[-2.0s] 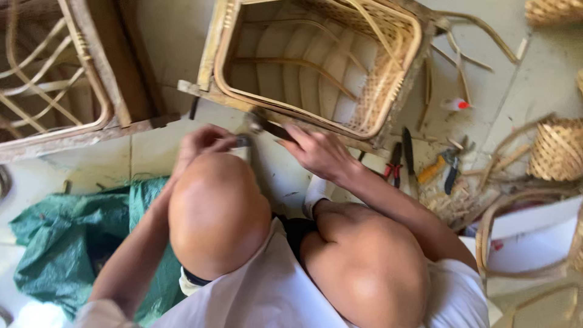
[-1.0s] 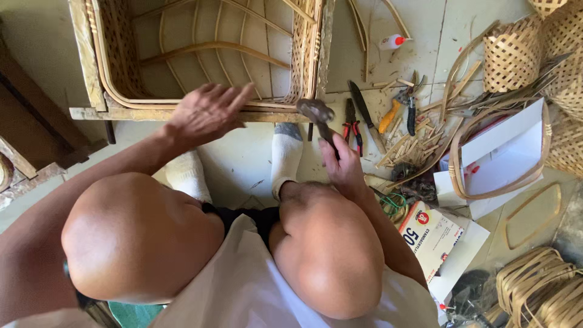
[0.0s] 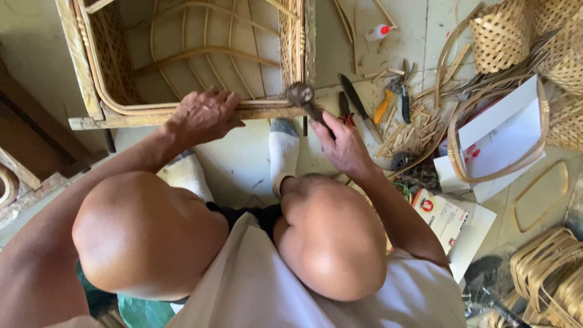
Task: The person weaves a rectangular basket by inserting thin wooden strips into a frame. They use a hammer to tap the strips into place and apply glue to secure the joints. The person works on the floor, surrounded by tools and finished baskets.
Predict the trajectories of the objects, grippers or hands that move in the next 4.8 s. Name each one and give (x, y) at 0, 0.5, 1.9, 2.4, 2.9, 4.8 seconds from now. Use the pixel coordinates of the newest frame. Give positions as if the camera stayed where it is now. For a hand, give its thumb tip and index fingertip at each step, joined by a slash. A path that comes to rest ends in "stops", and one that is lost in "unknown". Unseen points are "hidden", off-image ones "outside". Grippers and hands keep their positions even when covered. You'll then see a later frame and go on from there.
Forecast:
wooden mold frame with woven basket: (191, 47) (189, 38) (196, 36) (203, 50) (194, 46) hidden
hammer: (312, 109) (311, 110) (320, 155) stops
left hand: (241, 119)/(227, 102) (241, 122)/(231, 102) (136, 82)/(94, 49) (99, 57)/(78, 44) (89, 54)/(73, 34) unknown
right hand: (317, 122)/(315, 115) (316, 126)/(315, 120) outside unknown

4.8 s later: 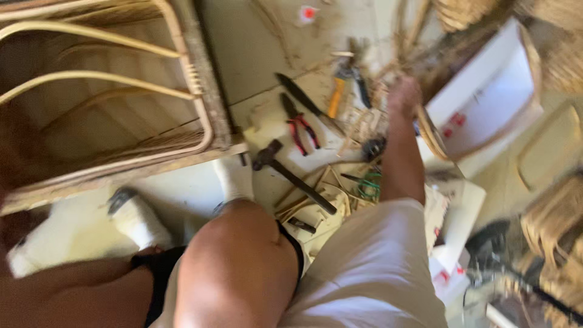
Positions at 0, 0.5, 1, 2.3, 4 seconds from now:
wooden mold frame with woven basket: hidden (96, 103) (96, 105) (85, 104) (63, 121)
long bamboo strip: hidden (303, 83) (106, 87) outside (32, 114)
right hand: (396, 79)/(398, 76) outside outside outside unknown

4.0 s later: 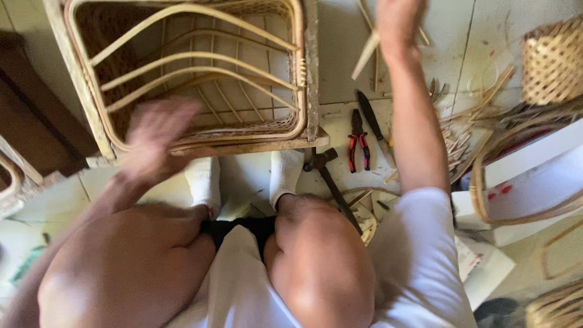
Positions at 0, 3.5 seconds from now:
wooden mold frame with woven basket: (193, 75) (199, 62)
left hand: (203, 145)/(194, 104) (248, 124)/(243, 94)

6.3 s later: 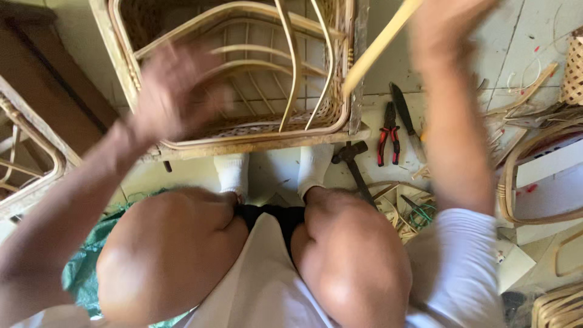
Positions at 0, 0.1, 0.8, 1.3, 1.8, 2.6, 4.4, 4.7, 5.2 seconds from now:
wooden mold frame with woven basket: (237, 68) (237, 68) (233, 71) (237, 67) (243, 70) (230, 71) (261, 67) (255, 67) (246, 70)
hammer: (356, 171) (356, 171) (356, 171) (356, 171) (356, 171) (356, 171) (356, 171) (343, 178) (330, 184)
short bamboo strip: hidden (302, 98) (242, 103) (246, 89) (253, 91) (255, 70) stops
short bent bamboo strip: hidden hidden hidden outside outside outside (232, 93) (218, 86) (215, 72)
left hand: (228, 99)/(216, 53) (229, 164)/(223, 121) (228, 166)/(221, 142) (195, 15)/outside outside (190, 180)/(178, 147) (144, 11)/(173, 6) (146, 14)/(152, 10) (205, 165)/(207, 148)

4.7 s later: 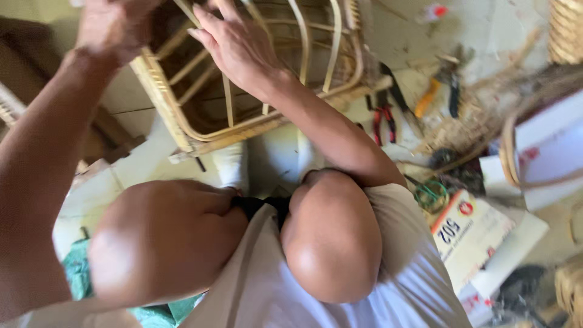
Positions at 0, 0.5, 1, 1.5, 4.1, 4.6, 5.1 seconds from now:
wooden mold frame with woven basket: (255, 59) (247, 63) (242, 61) (256, 60) hidden hidden (242, 41)
hammer: (350, 140) (341, 156) (358, 160) (249, 156) outside outside (396, 60)
short bent bamboo strip: (224, 73) (215, 55) stops
left hand: (153, 8)/(158, 5) (215, 153)/(217, 133) (210, 152)/(208, 130) (156, 124)/(140, 104) unknown
right hand: (198, 27)/outside (346, 155)/(349, 141) (328, 149)/(326, 131) (258, 169)/(244, 147) outside outside outside

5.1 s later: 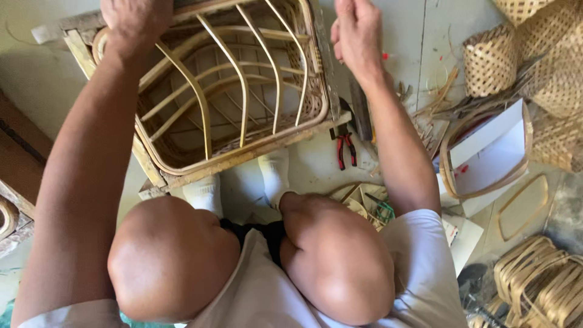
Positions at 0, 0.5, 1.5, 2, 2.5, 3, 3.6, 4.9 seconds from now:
wooden mold frame with woven basket: (219, 84) (214, 88) (212, 101) (214, 99) (219, 97) (219, 100) (222, 98) (179, 27)
hammer: (359, 96) (357, 112) (352, 143) (334, 149) (304, 163) (340, 148) (360, 106) (337, 51)
left hand: outside (203, 162)/(189, 143) (212, 185)/(203, 163) (205, 188)/(218, 170) (208, 185)/(218, 169) (214, 182)/(200, 164) (213, 183)/(199, 167) (119, 87)/(77, 67)
right hand: outside/(327, 5) (307, 0)/(308, 18) (348, 148)/(346, 133) (330, 158)/(326, 149) (306, 170)/(304, 153) (339, 156)/(337, 148) (338, 35)/(329, 35) outside

